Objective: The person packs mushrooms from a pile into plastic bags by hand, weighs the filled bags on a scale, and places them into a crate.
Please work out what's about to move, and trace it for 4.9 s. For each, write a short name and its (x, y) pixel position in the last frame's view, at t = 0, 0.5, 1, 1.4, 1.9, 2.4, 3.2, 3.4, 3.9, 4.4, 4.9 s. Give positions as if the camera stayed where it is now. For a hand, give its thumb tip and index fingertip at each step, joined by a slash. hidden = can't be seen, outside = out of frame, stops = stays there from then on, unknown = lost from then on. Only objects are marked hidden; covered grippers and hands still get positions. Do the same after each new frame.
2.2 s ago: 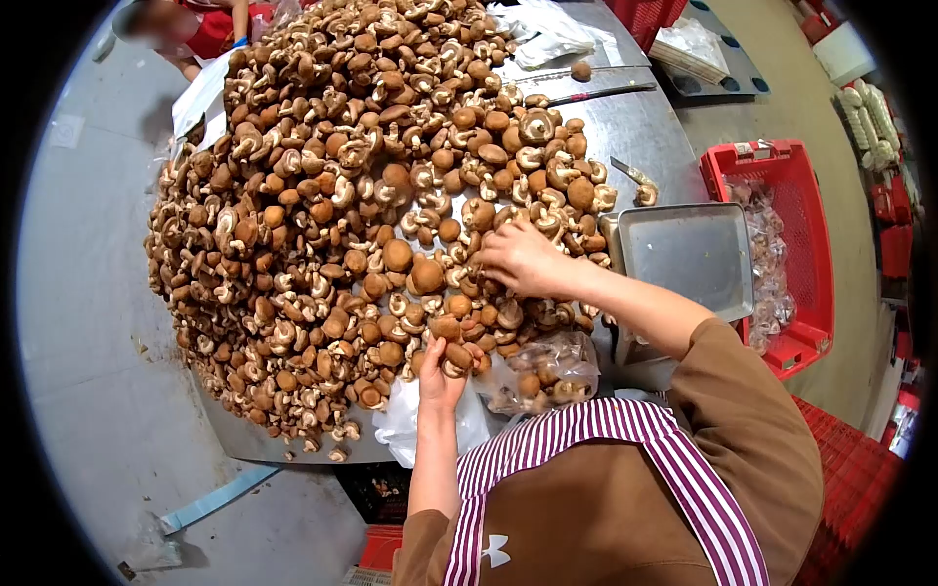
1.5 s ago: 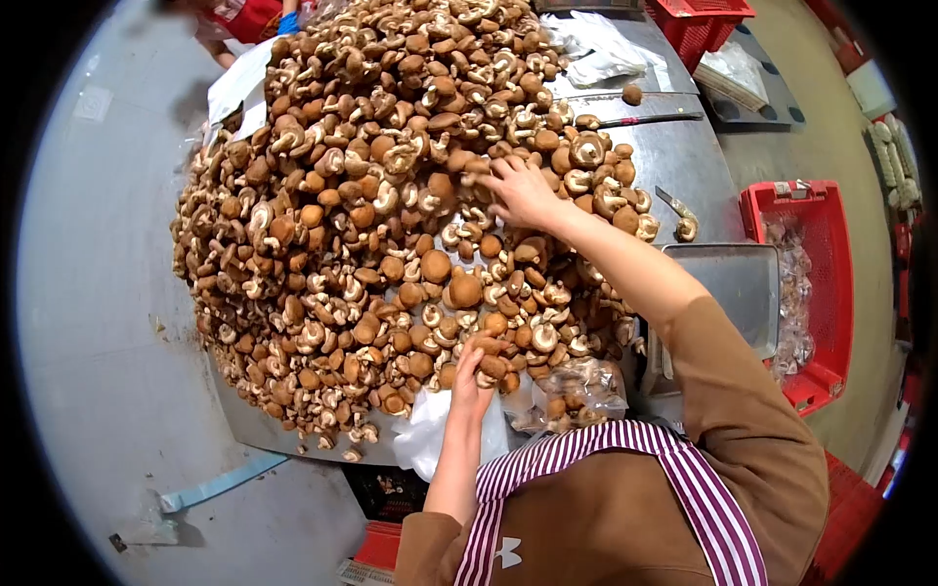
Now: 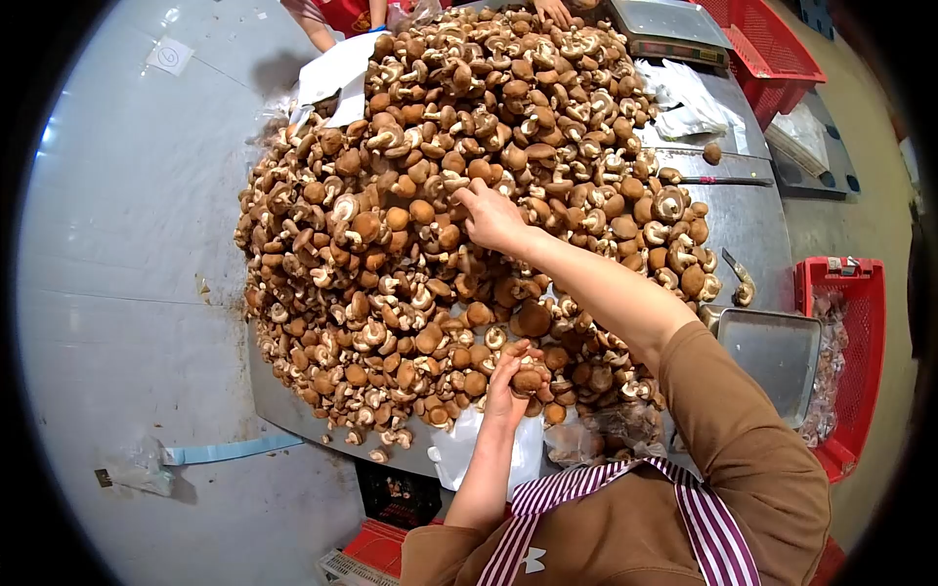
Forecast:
handful of brown mushrooms: (528, 378) (504, 369) (507, 380) (519, 405) (521, 460) (530, 449) (376, 530) hidden hidden hidden hidden
orange-brown mushroom: (459, 209) (473, 317) (503, 358) (518, 379) (515, 437) (529, 428) hidden hidden hidden hidden hidden
brown mushroom: hidden hidden (486, 290) (518, 326) hidden hidden (558, 455) (568, 447) (578, 469) hidden hidden
left hand: (514, 359)/(523, 344) (462, 353)/(494, 331) (492, 368)/(502, 352) (508, 390)/(520, 367) (507, 452)/(518, 417) (509, 440)/(529, 411) (368, 550)/(381, 531) (391, 516)/(400, 503) (568, 494)/(553, 461) (381, 520)/(388, 511) (510, 478)/(508, 460)
right hand: (471, 216)/(460, 197) (477, 308)/(473, 289) (488, 302)/(484, 278) (522, 343)/(512, 310) (485, 226)/(486, 217) (511, 366)/(503, 350) (551, 449)/(538, 441) (576, 457)/(549, 431) (590, 479)/(572, 448) (623, 474)/(612, 457) (650, 433)/(659, 406)

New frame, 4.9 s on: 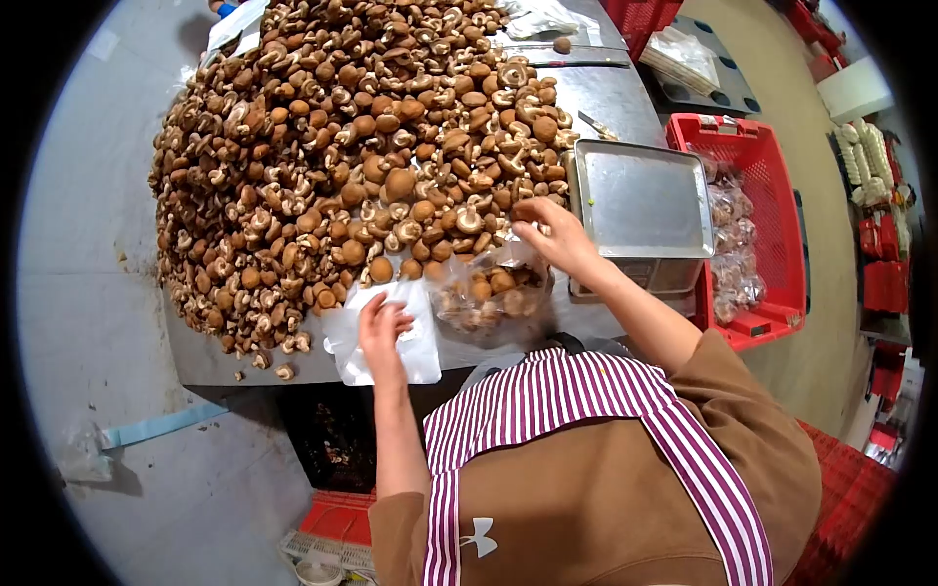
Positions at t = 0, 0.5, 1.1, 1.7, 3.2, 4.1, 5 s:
clear plastic bag of mushrooms: (494, 293) (497, 290) (512, 268) (644, 216) (661, 218) (658, 211) (686, 230)
left hand: (386, 311)/(384, 297) (464, 287)/(432, 272) (449, 294)/(443, 287) (595, 224)/(591, 192) (660, 214)/(668, 183) (651, 200)/(626, 189) (694, 207)/(700, 202)
right hand: (515, 227)/(520, 205) (479, 203)/(479, 179) (587, 219)/(577, 230) (725, 222)/(722, 205) (725, 222)/(723, 214) (721, 215)/(725, 203) (740, 203)/(718, 191)

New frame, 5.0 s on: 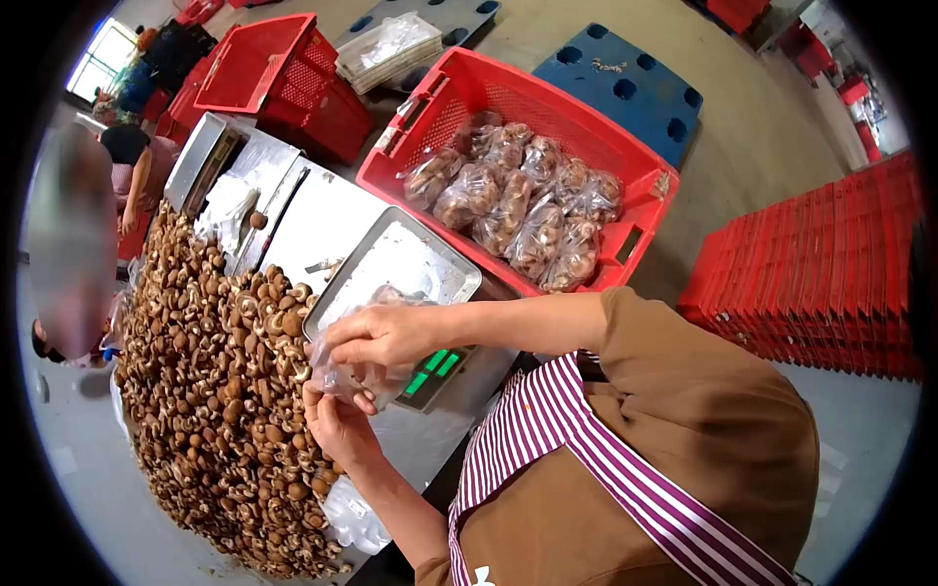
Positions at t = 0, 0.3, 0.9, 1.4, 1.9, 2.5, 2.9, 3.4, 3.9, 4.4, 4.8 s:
clear plastic bag of mushrooms: (375, 366) (378, 372) (381, 349) (380, 344) (386, 330) (492, 278) (584, 205) (569, 197) stops
left hand: (326, 392)/(330, 376) (334, 387)/(333, 377) (302, 362)/(313, 370) (329, 360)/(335, 354) (329, 323)/(326, 329) (463, 321)/(466, 299) (416, 370)/(414, 356) (344, 488)/(336, 491) (350, 512)/(351, 510) (340, 527)/(345, 518) (343, 526)/(344, 522)
right hand: (338, 355)/(324, 360) (351, 367)/(351, 346) (381, 343)/(378, 348) (376, 339)/(382, 339) (399, 387)/(407, 372) (484, 223)/(466, 228) (604, 177)/(590, 169) (547, 161)/(538, 152) (340, 454)/(331, 450) (351, 521)/(353, 509) (347, 494)/(348, 489)

